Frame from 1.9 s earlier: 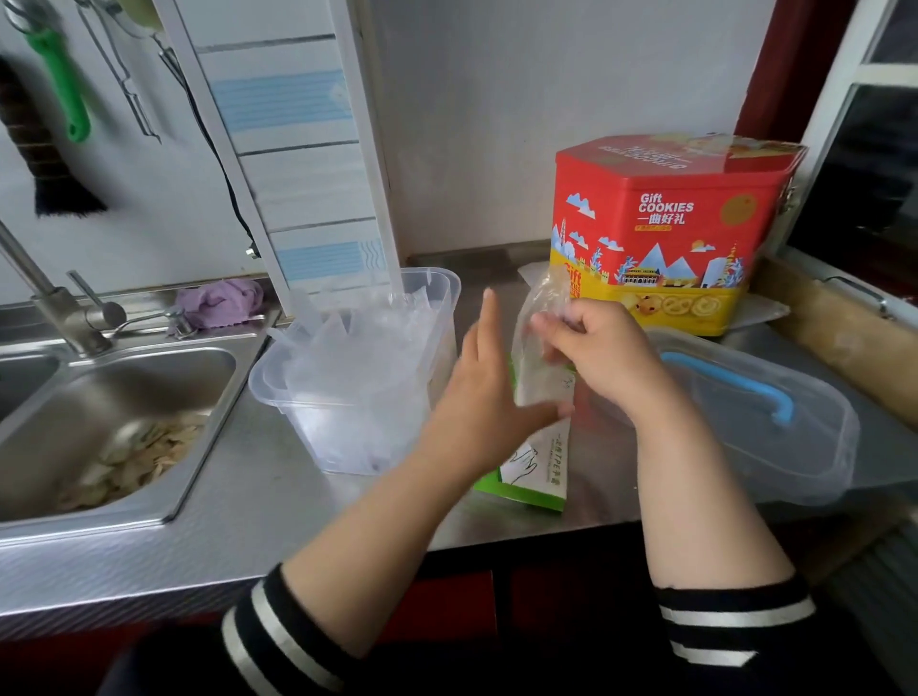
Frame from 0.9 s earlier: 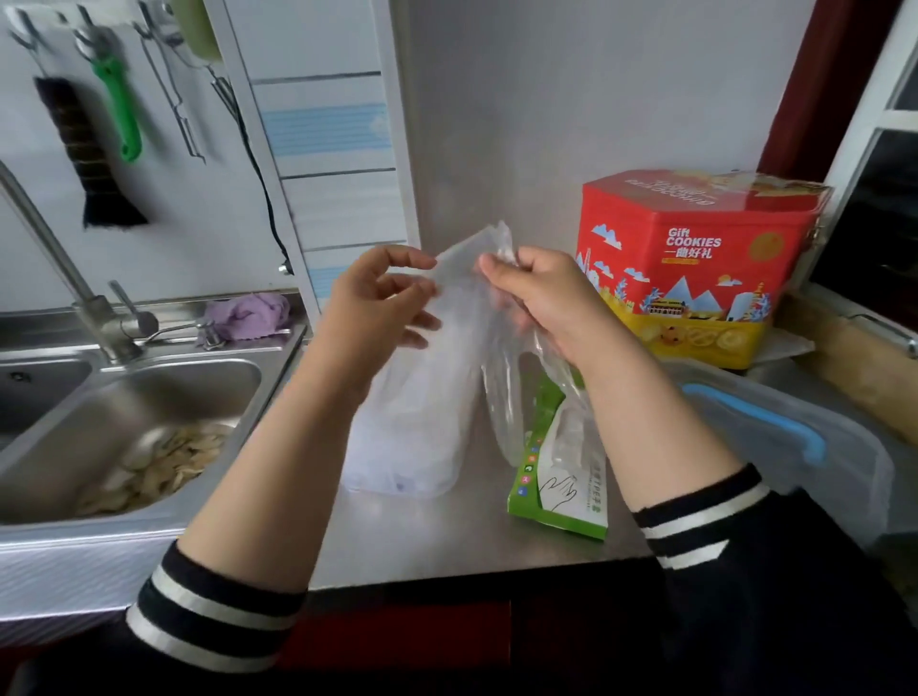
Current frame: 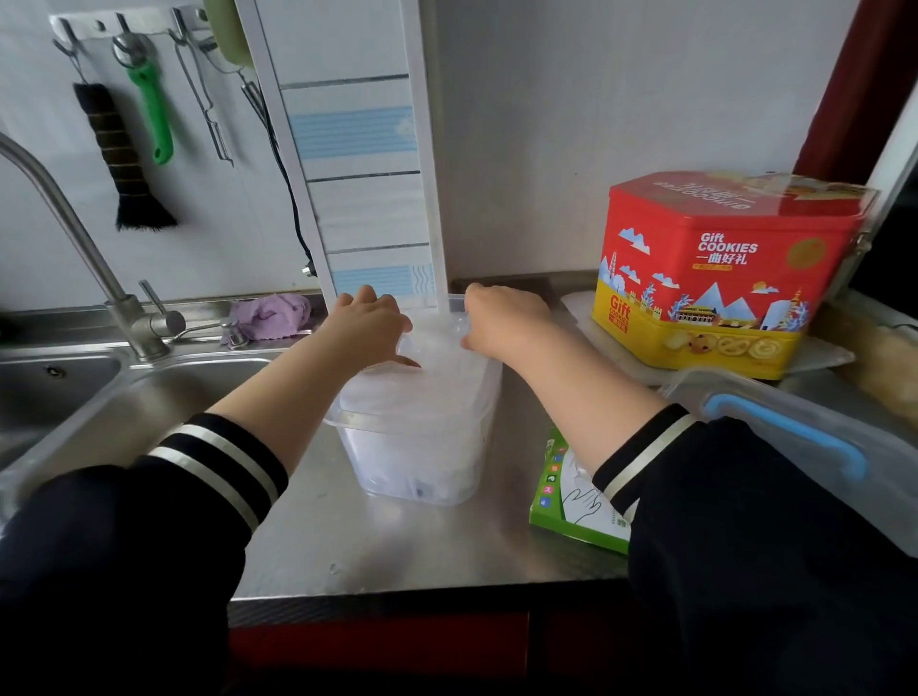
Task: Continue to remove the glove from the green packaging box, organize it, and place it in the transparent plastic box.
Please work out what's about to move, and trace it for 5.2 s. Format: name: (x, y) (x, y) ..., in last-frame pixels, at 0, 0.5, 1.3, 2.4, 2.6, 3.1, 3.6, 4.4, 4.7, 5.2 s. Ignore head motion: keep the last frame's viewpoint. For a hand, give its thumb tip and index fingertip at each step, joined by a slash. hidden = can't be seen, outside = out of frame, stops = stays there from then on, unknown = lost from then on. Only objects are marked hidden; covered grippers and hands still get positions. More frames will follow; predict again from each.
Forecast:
green and white glove box: (578, 492) (578, 492) (599, 469) (584, 476) (582, 472) (576, 473) (575, 474) (579, 471) (588, 468) (568, 477)
clear plastic glove: hidden hidden (594, 458) (585, 418) (582, 413) (563, 424) (576, 458) (573, 457) (620, 400) (610, 351)
left hand: (423, 364)/(412, 325) (423, 270)/(447, 266) (624, 520)/(571, 412) (604, 511)/(563, 434) (600, 508)/(563, 419) (590, 505)/(556, 425) (603, 500)/(553, 434) (594, 498)/(550, 422) (595, 498)/(544, 409) (550, 300)/(573, 331)
right hand: (475, 328)/(476, 305) (561, 316)/(566, 327) (572, 440)/(592, 454) (561, 408)/(577, 428) (561, 403)/(575, 421) (549, 443)/(565, 447) (568, 450)/(582, 465) (568, 435)/(576, 443) (678, 325)/(653, 326) (665, 324)/(661, 326)

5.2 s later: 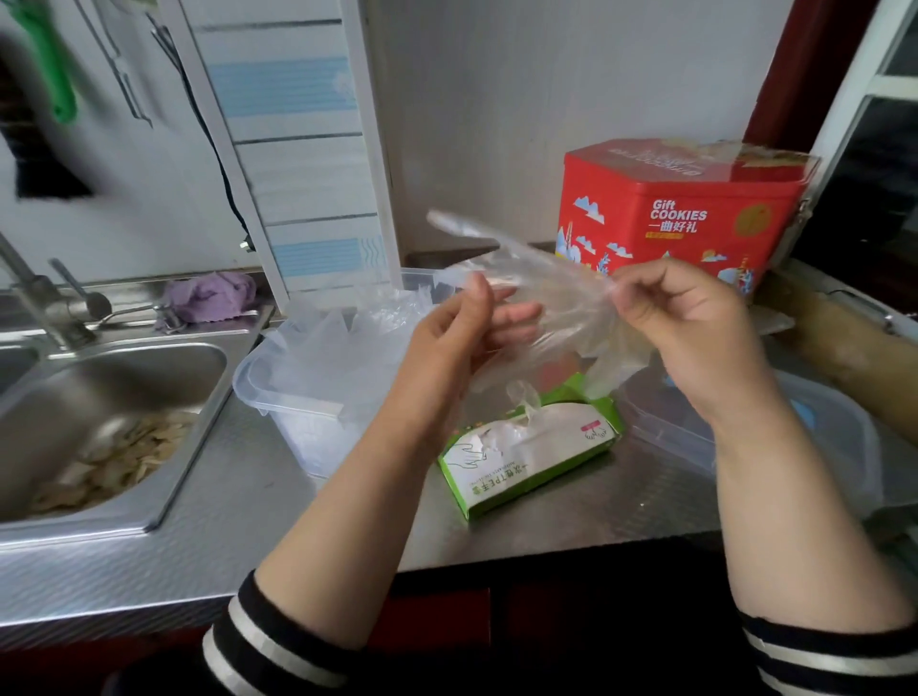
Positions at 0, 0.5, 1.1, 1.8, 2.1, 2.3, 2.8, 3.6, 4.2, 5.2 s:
clear plastic glove: (542, 316) (486, 243) (327, 251) (367, 349) (375, 350) (367, 350) (367, 350) (367, 350) (367, 350) hidden
clear plastic glove: hidden hidden hidden hidden hidden hidden (525, 413) (517, 425) (553, 352) (353, 295)
left hand: (491, 266)/(521, 301) (484, 204)/(458, 266) (308, 248)/(273, 225) (344, 387)/(387, 354) (356, 355)/(380, 337) (379, 283)/(410, 277) (544, 470)/(510, 396) (542, 469)/(502, 389) (478, 363)/(529, 345) (279, 322)/(185, 237)
right hand: (611, 290)/(608, 292) (568, 262)/(503, 275) (440, 216)/(433, 237) (402, 281)/(418, 261) (460, 259)/(468, 245) (502, 330)/(521, 339) (532, 414)/(541, 428) (508, 394)/(512, 399) (630, 267)/(613, 270) (409, 246)/(417, 206)

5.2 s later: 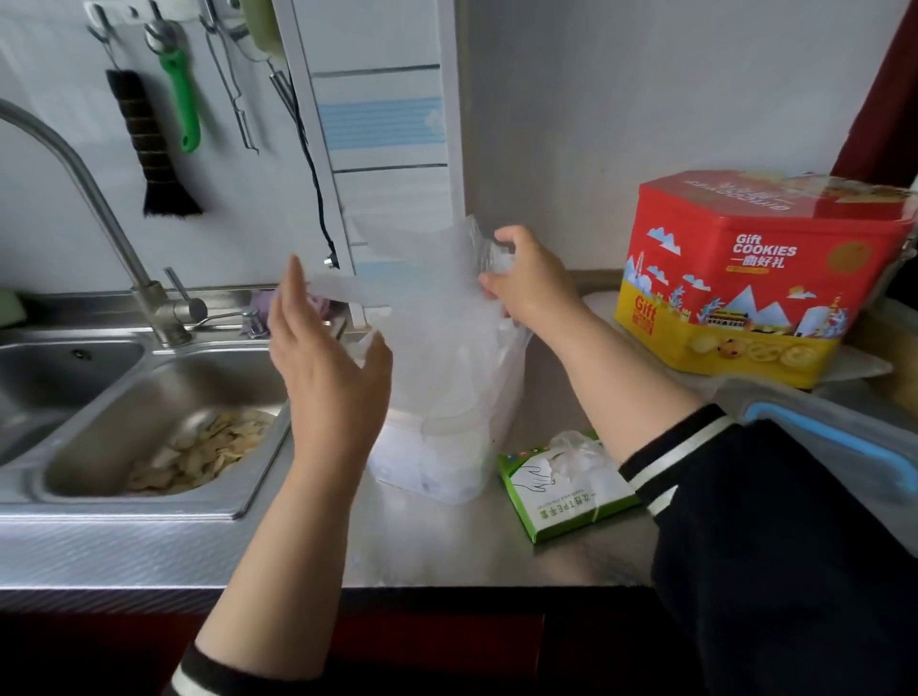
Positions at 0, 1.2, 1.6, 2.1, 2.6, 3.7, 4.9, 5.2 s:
green and white glove box: (578, 484) (578, 484) (596, 472) (598, 473) (591, 476) (603, 482) (580, 487) (580, 487)
clear plastic glove: (430, 316) (442, 357) (442, 357) (442, 357) (442, 357) (442, 357) hidden hidden
clear plastic glove: hidden hidden (582, 470) (589, 454) (580, 469) (588, 445) (573, 298) (441, 300)
left hand: (371, 338)/(302, 260) (604, 399)/(608, 366) (616, 504)/(566, 411) (612, 504)/(568, 415) (618, 504)/(564, 416) (607, 496)/(557, 415) (512, 262)/(509, 233) (409, 281)/(370, 258)
right hand: (486, 272)/(495, 235) (580, 449)/(615, 467) (596, 452)/(613, 483) (613, 423)/(631, 467) (595, 444)/(600, 450) (583, 396)/(584, 411) (645, 259)/(687, 182) (495, 259)/(510, 216)

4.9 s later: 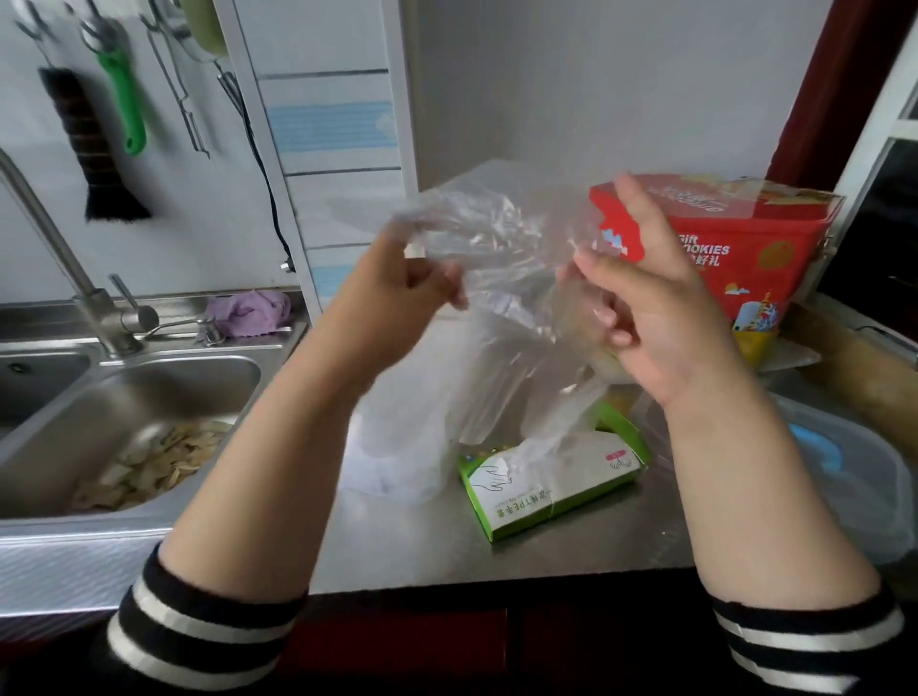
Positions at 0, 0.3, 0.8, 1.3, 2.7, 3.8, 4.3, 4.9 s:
clear plastic glove: (509, 294) (390, 299) (397, 339) (387, 364) (396, 373) (396, 373) (396, 373) hidden
clear plastic glove: hidden hidden hidden hidden (567, 409) (591, 381) (584, 329) (412, 322)
left hand: (454, 260)/(450, 232) (360, 281)/(321, 259) (402, 365)/(417, 350) (421, 406)/(403, 392) (573, 462)/(539, 376) (590, 481)/(502, 364) (594, 380)/(546, 325) (359, 260)/(349, 250)
right hand: (577, 256)/(617, 182) (445, 259)/(459, 216) (456, 308)/(459, 274) (414, 398)/(393, 345) (586, 401)/(579, 409) (634, 272)/(639, 324) (611, 271)/(626, 307) (485, 266)/(492, 273)

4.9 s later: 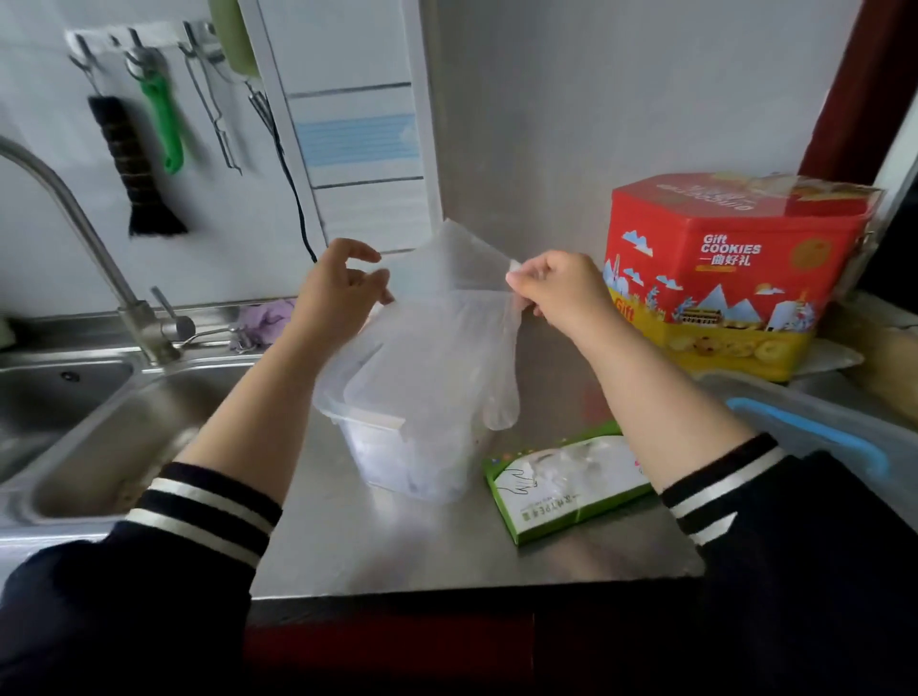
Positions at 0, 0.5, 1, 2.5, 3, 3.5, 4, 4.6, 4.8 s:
green and white glove box: (571, 482) (571, 482) (571, 482) (580, 473) (582, 473) (589, 470) (595, 471) (574, 484) (574, 484)
clear plastic glove: (438, 330) (442, 361) (432, 377) (417, 375) (417, 375) (417, 375) (417, 375) (417, 375) hidden
clear plastic glove: hidden hidden hidden (568, 465) (571, 468) (569, 463) (594, 391) (593, 411) (562, 384)
left hand: (386, 270)/(376, 260) (452, 381)/(463, 323) (440, 407)/(458, 365) (602, 503)/(556, 426) (599, 504)/(552, 426) (590, 498)/(545, 438) (600, 506)/(545, 418) (544, 353)/(543, 364) (469, 291)/(490, 281)
right hand: (509, 273)/(517, 280) (494, 296)/(495, 287) (550, 365)/(561, 366) (577, 445)/(584, 450) (570, 428)/(569, 445) (577, 385)/(600, 424) (640, 317)/(625, 331) (654, 341)/(647, 286) (635, 333)/(630, 320)

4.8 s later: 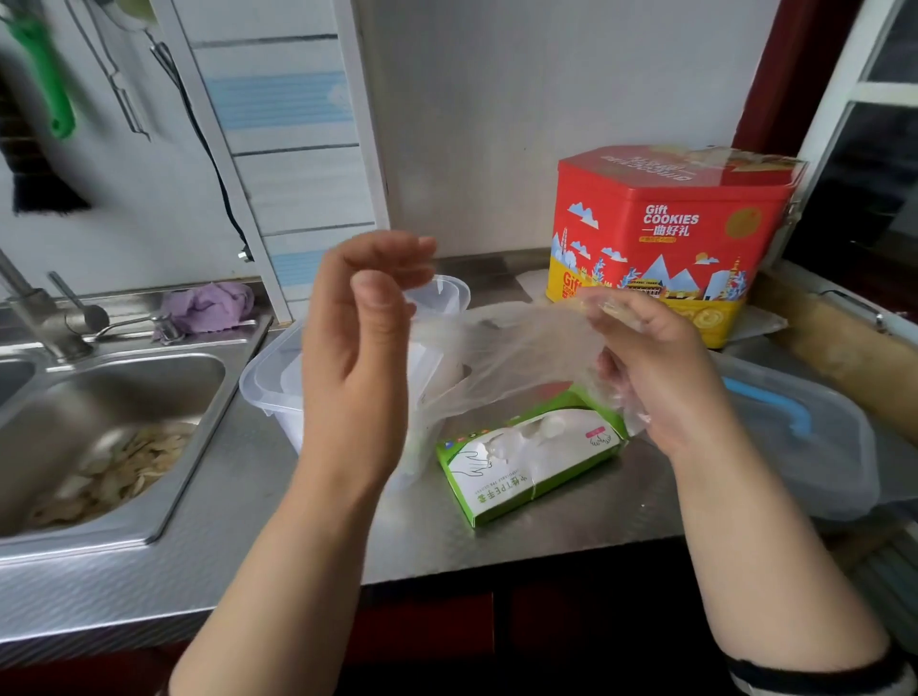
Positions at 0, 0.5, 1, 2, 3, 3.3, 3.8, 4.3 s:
clear plastic glove: (509, 359) (474, 383) (432, 392) (416, 251) (342, 326) (359, 332) (376, 357) (365, 351)
left hand: (396, 257)/(425, 248) (449, 245)/(462, 268) (375, 219)/(402, 247) (407, 249)/(420, 248) (236, 301)/(293, 286) (345, 297)/(361, 269) (360, 381)/(389, 330) (537, 446)/(530, 356)
right hand: (583, 304)/(577, 290) (560, 322)/(531, 302) (491, 388)/(494, 351) (470, 269)/(494, 280) (384, 309)/(403, 325) (396, 337)/(424, 345) (425, 306)/(433, 322) (498, 434)/(533, 431)

